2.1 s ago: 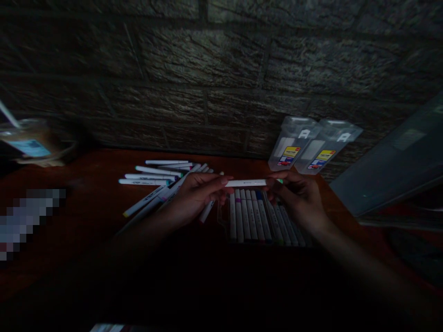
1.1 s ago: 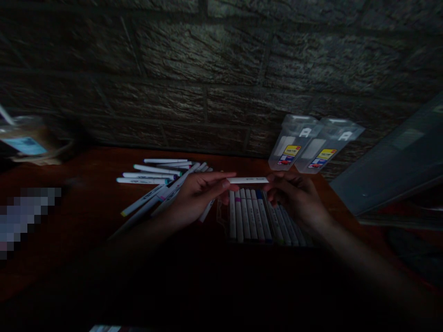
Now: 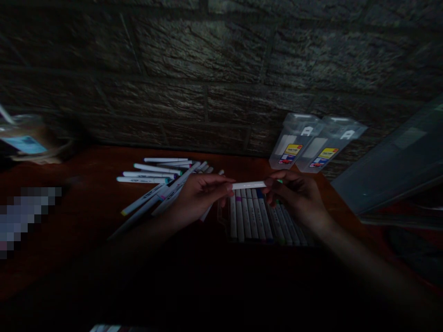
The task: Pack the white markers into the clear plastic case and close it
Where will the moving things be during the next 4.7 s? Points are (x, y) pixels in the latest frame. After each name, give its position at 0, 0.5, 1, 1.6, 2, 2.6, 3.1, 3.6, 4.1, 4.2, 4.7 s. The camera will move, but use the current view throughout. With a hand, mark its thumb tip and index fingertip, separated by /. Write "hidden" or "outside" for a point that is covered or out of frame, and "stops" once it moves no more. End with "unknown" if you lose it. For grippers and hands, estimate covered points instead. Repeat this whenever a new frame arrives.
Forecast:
white marker with green end: (251, 184) (251, 198) (250, 205) (247, 192) (245, 184) (248, 179) (250, 180) (253, 193) (252, 204) (253, 203) (251, 196)
left hand: (234, 186)/(236, 189) (242, 199)/(240, 199) (243, 209)/(254, 206) (234, 185)/(238, 187) (226, 176)/(231, 178) (227, 176)/(238, 174) (233, 182)/(241, 173) (241, 196)/(244, 193) (247, 209)/(251, 206) (249, 210)/(253, 205) (239, 194)/(244, 192)
right hand: (266, 181)/(266, 183) (250, 201)/(251, 199) (245, 210)/(251, 210) (256, 196)/(253, 193) (267, 188)/(258, 180) (270, 177)/(265, 177) (270, 176)/(269, 179) (255, 197)/(256, 194) (251, 209)/(253, 207) (250, 210)/(253, 208) (253, 203)/(250, 198)

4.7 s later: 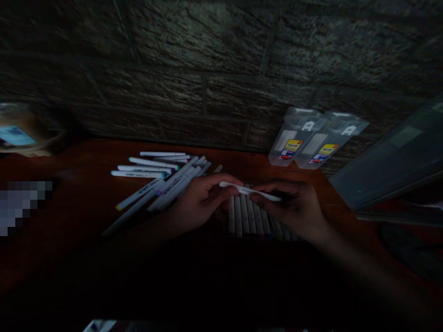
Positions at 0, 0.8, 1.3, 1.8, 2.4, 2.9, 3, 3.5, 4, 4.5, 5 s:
white marker with green end: (250, 191) (247, 175) (251, 173) (252, 177) (252, 198) (248, 196) (248, 192) (246, 180) (250, 176) (252, 173) (251, 184)
left hand: (238, 190)/(243, 187) (225, 168)/(235, 169) (227, 172)/(238, 167) (231, 180)/(237, 172) (243, 201)/(246, 201) (242, 197)/(242, 194) (242, 194)/(241, 190) (228, 172)/(232, 172) (228, 174)/(237, 169) (231, 177)/(239, 168) (234, 184)/(237, 181)
right hand: (251, 198)/(248, 193) (271, 172)/(261, 171) (274, 167)/(268, 168) (260, 182)/(260, 177) (247, 205)/(248, 203) (248, 199)/(248, 196) (250, 196)/(250, 191) (265, 181)/(256, 177) (274, 168)/(267, 171) (275, 165)/(270, 172) (258, 185)/(257, 186)

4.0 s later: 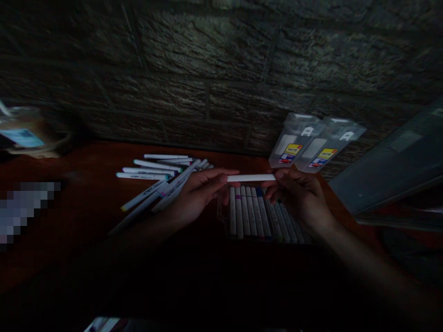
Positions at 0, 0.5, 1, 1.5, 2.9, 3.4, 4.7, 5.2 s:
white marker with green end: (251, 178) (254, 175) (253, 186) (250, 199) (248, 180) (252, 175) (252, 202) (252, 191)
left hand: (230, 176)/(239, 172) (233, 179)/(241, 171) (236, 186)/(239, 183) (244, 201)/(239, 200) (227, 171)/(233, 176) (230, 174)/(239, 171) (250, 208)/(255, 204) (238, 186)/(243, 186)
right hand: (275, 171)/(268, 173) (276, 168)/(272, 175) (259, 187)/(258, 188) (249, 203)/(252, 201) (272, 177)/(259, 176) (277, 169)/(267, 175) (249, 206)/(254, 204) (255, 194)/(261, 193)

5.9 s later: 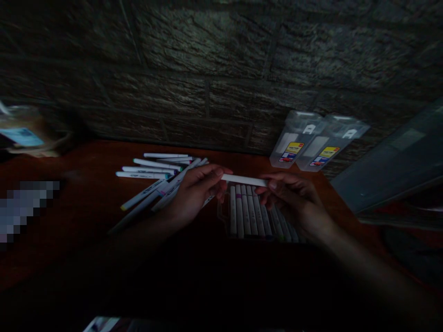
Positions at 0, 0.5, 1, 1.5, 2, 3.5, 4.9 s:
white marker with green end: (244, 180) (248, 177) (249, 181) (248, 195) (251, 189) (238, 179) (234, 211)
left hand: (226, 170)/(232, 174) (228, 172)/(238, 170) (236, 181)/(239, 176) (245, 197)/(239, 196) (240, 186)/(243, 185) (227, 169)/(227, 168) (238, 184)/(238, 181)
right hand: (267, 182)/(261, 177) (272, 170)/(269, 177) (263, 179)/(262, 183) (249, 199)/(253, 199) (256, 188)/(257, 188) (259, 188)/(248, 183) (253, 239)/(231, 210)

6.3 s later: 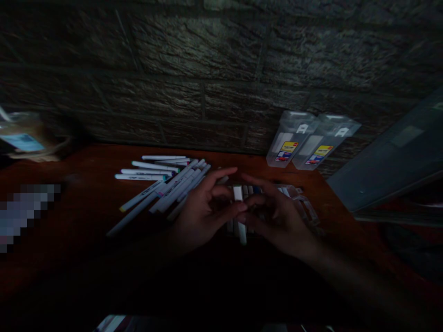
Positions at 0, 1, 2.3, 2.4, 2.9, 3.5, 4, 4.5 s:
white marker with green end: (240, 215) (312, 195) (302, 211) (303, 211) (302, 220) stops
left hand: (246, 204)/(236, 170) (259, 224)/(267, 225) (309, 239)/(315, 240) (311, 242)/(316, 242) (230, 176)/(234, 181) (226, 182)/(228, 184) stops
right hand: (239, 216)/(240, 178) (307, 173)/(304, 161) (292, 198)/(291, 194) (293, 199)/(291, 195) (263, 190)/(258, 190) (231, 192)/(227, 190) (233, 190)/(229, 189) (244, 184)/(236, 189)

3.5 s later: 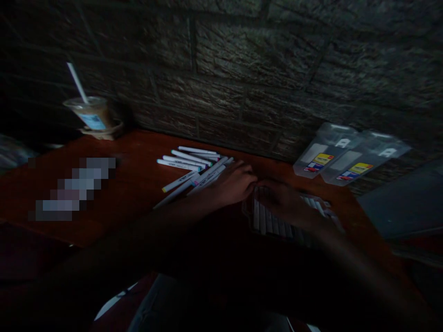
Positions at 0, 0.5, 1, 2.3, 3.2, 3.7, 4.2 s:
left hand: (253, 183)/(253, 184) (253, 184)/(253, 185) (254, 184)/(252, 184) (249, 196)/(257, 185) stops
right hand: (257, 192)/(253, 190) (259, 191)/(255, 190) (271, 187)/(262, 191) (278, 192)/(271, 193) (281, 190)/(277, 198) (296, 190)/(292, 194) (292, 191)/(286, 195)

